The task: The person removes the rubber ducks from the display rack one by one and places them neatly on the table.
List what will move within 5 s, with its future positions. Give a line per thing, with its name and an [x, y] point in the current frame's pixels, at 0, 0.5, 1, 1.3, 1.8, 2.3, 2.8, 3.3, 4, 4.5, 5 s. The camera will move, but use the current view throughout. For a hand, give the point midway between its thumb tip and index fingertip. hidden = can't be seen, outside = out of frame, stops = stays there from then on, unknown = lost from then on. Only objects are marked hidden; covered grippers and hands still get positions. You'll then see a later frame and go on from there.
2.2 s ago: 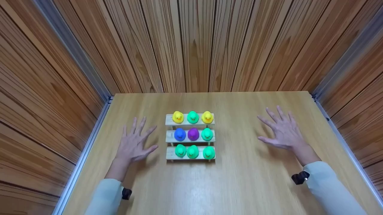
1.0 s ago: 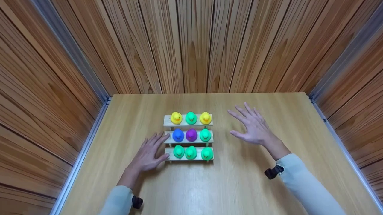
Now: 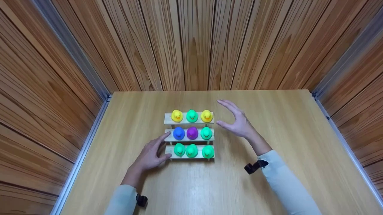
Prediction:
yellow rubber duck: [206, 116] [206, 116] [206, 117] [206, 116] [209, 115] [218, 113] [228, 112] [231, 116] [230, 123] stops
right hand: [220, 112] [212, 115] [208, 116] [208, 116] [212, 115] [221, 112] [231, 112] [234, 115] [234, 123] stops

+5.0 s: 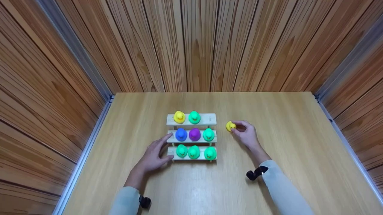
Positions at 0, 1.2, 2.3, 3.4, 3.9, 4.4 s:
right hand: [235, 127] [235, 117] [209, 113] [196, 117] stops

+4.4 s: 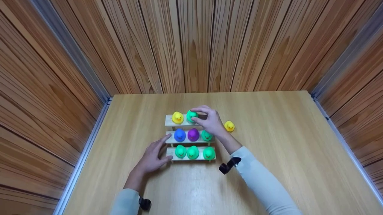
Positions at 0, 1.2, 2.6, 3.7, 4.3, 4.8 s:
green rubber duck: [191, 116] [210, 114] [237, 119] [240, 124] stops
right hand: [194, 115] [214, 112] [241, 118] [243, 124] stops

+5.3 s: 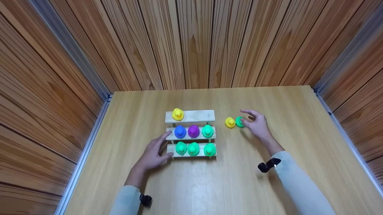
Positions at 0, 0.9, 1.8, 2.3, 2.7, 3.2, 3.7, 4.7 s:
right hand: [244, 116] [232, 111] [204, 107] [187, 109] [180, 111] [178, 114] stops

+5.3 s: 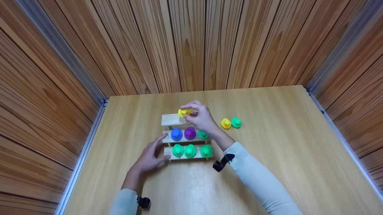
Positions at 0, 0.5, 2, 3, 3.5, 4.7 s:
yellow rubber duck: [184, 113] [188, 112] [235, 109] [245, 119] stops
right hand: [185, 113] [189, 111] [239, 109] [249, 118] stops

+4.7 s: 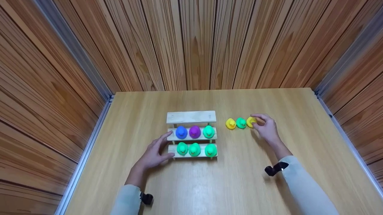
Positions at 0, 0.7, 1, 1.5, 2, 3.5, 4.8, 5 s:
green rubber duck: [209, 132] [209, 132] [209, 132] [209, 132] [209, 132] [209, 132] [223, 128] [227, 128]
right hand: [255, 120] [251, 120] [246, 121] [235, 122] [222, 128] [210, 134] [225, 130] [229, 129]

